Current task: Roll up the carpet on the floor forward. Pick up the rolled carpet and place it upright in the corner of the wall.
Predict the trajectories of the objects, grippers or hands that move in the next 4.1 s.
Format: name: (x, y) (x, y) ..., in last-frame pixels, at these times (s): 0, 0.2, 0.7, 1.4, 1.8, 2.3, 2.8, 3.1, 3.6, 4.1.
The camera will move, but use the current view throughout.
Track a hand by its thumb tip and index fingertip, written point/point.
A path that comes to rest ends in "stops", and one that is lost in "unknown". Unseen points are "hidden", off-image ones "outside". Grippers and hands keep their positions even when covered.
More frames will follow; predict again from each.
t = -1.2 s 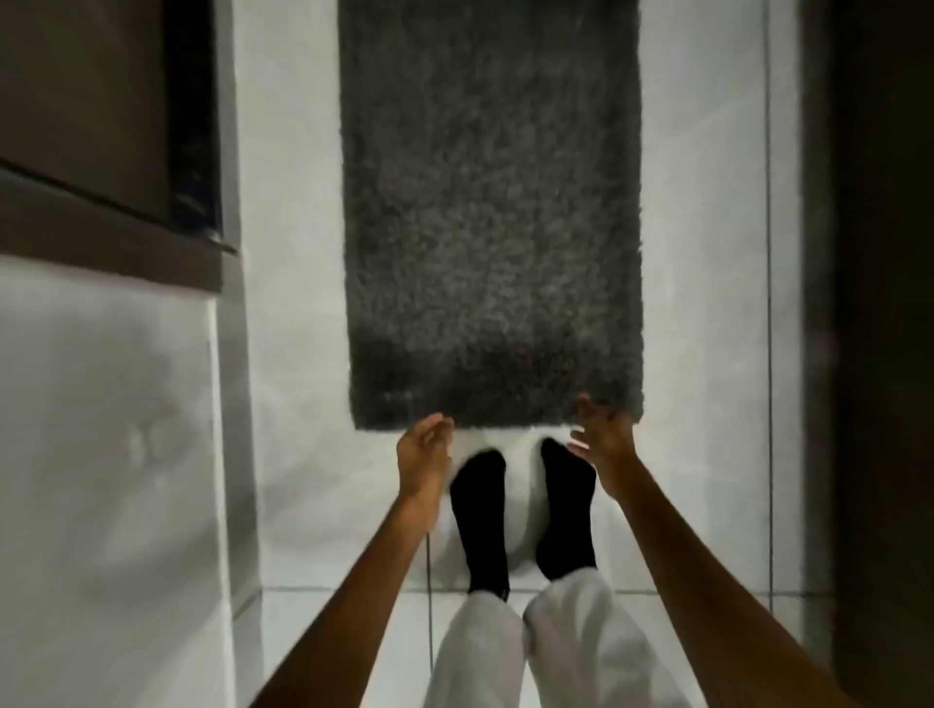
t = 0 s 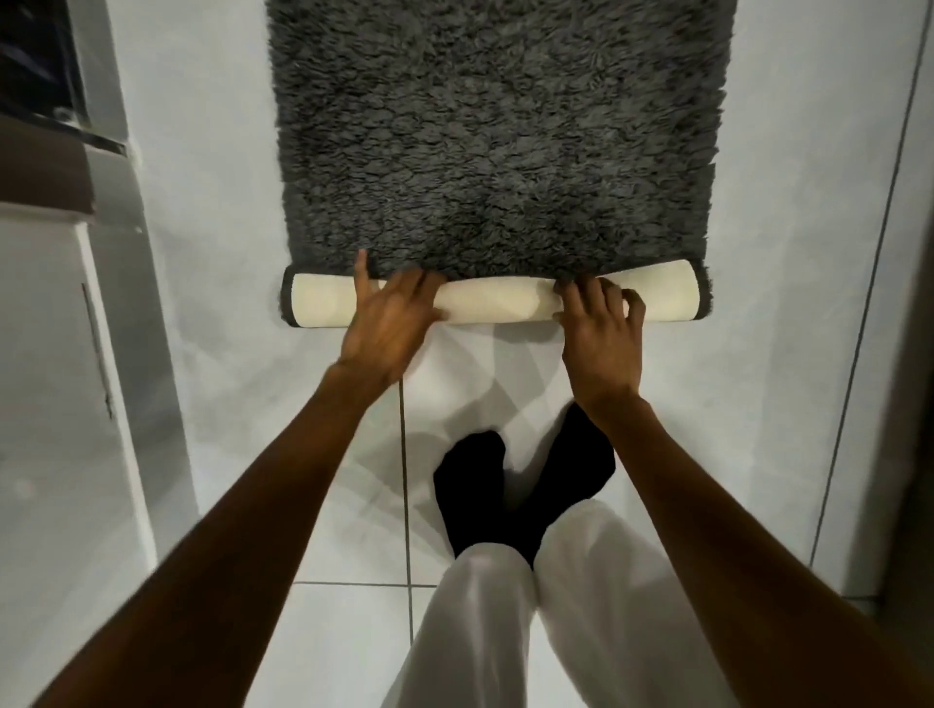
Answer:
grey shaggy carpet with cream backing: (499, 168) (507, 126) outside outside outside outside outside outside hidden hidden
left hand: (437, 309)/(432, 274) (433, 287)/(438, 237) (509, 179)/(457, 108) (509, 21)/outside outside outside outside outside unknown
right hand: (577, 315)/(572, 284) (582, 266)/(577, 228) (556, 222)/(572, 192) outside outside outside outside outside unknown

